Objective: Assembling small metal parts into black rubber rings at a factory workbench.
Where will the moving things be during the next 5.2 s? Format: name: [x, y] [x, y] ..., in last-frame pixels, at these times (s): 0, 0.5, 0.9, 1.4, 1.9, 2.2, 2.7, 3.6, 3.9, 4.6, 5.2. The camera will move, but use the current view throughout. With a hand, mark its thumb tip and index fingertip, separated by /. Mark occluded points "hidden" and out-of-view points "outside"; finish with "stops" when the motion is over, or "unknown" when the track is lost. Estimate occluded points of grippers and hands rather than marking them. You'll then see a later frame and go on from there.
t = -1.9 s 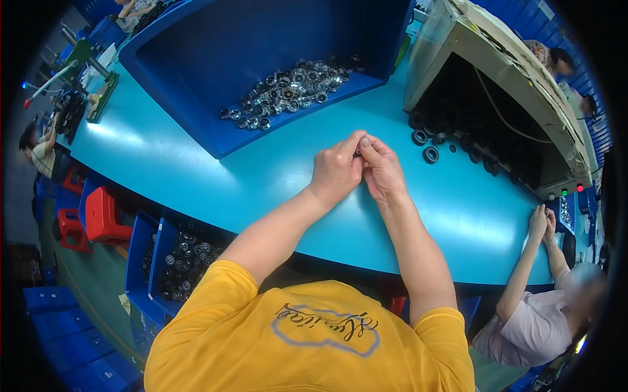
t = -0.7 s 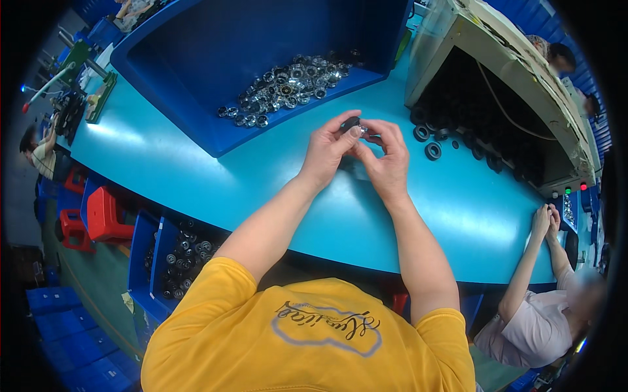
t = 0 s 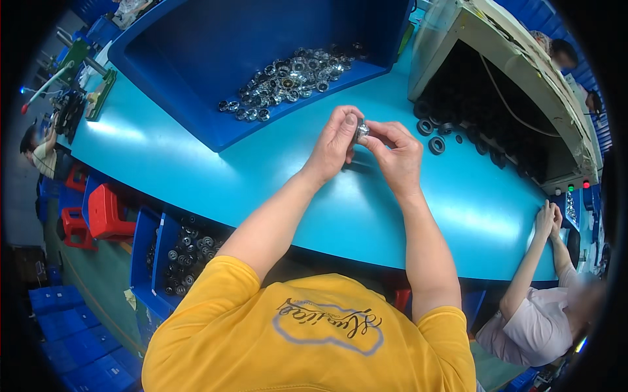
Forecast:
black rubber ring: [355, 130] [355, 130] [359, 129] [362, 132] [362, 132] [363, 134] [365, 134] [356, 120] [357, 126] [373, 153] [373, 153]
shiny metal hub: [363, 129] [362, 132] [361, 128] [365, 131] [363, 133] [365, 134] [367, 135] [366, 127] [423, 123] [429, 152] [406, 139]
black rubber ring: [437, 145] [437, 145] [437, 145] [437, 145] [437, 145] [437, 145] [437, 145] [437, 145] [428, 142] [402, 134] [365, 128]
left hand: [351, 115]/[362, 122] [366, 128]/[368, 124] [361, 124]/[373, 124] [352, 122]/[374, 127] [348, 119]/[372, 124] [350, 122]/[376, 127] [358, 124]/[376, 118] [353, 119]/[360, 108] [366, 127]/[366, 117] [373, 132]/[380, 124] [348, 110]/[376, 116]
right hand: [363, 140]/[368, 125] [365, 140]/[369, 131] [363, 131]/[354, 123] [361, 131]/[355, 128] [356, 134]/[355, 123] [358, 135]/[356, 124] [370, 132]/[363, 122] [364, 130]/[370, 120] [420, 118]/[415, 113] [398, 153]/[412, 124] [399, 140]/[400, 119]

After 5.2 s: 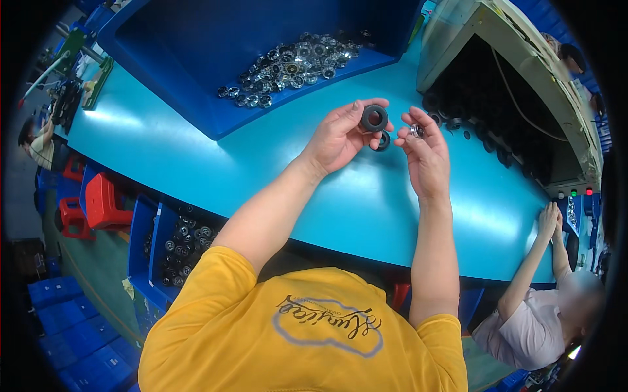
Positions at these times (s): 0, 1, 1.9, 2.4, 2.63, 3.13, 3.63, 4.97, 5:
shiny metal hub: [416, 131] [408, 127] [394, 126] [387, 129] [387, 135] [380, 132] [383, 127] [383, 132] [382, 132]
black rubber ring: [374, 119] [373, 122] [373, 119] [381, 127] [383, 131] [380, 129] [383, 124] [382, 133] [381, 133]
left hand: [356, 99]/[385, 106] [387, 140]/[378, 109] [357, 101]/[383, 111] [370, 111]/[388, 120] [381, 123]/[392, 123] [389, 134]/[391, 123] [391, 134]/[395, 115] [385, 147]/[389, 118] [386, 147]/[390, 118]
right hand: [409, 132]/[410, 110] [400, 134]/[405, 115] [389, 136]/[397, 117] [381, 140]/[392, 124] [381, 141]/[390, 126] [391, 132]/[374, 133] [393, 128]/[378, 126] [384, 128]/[383, 122] [385, 128]/[384, 122]

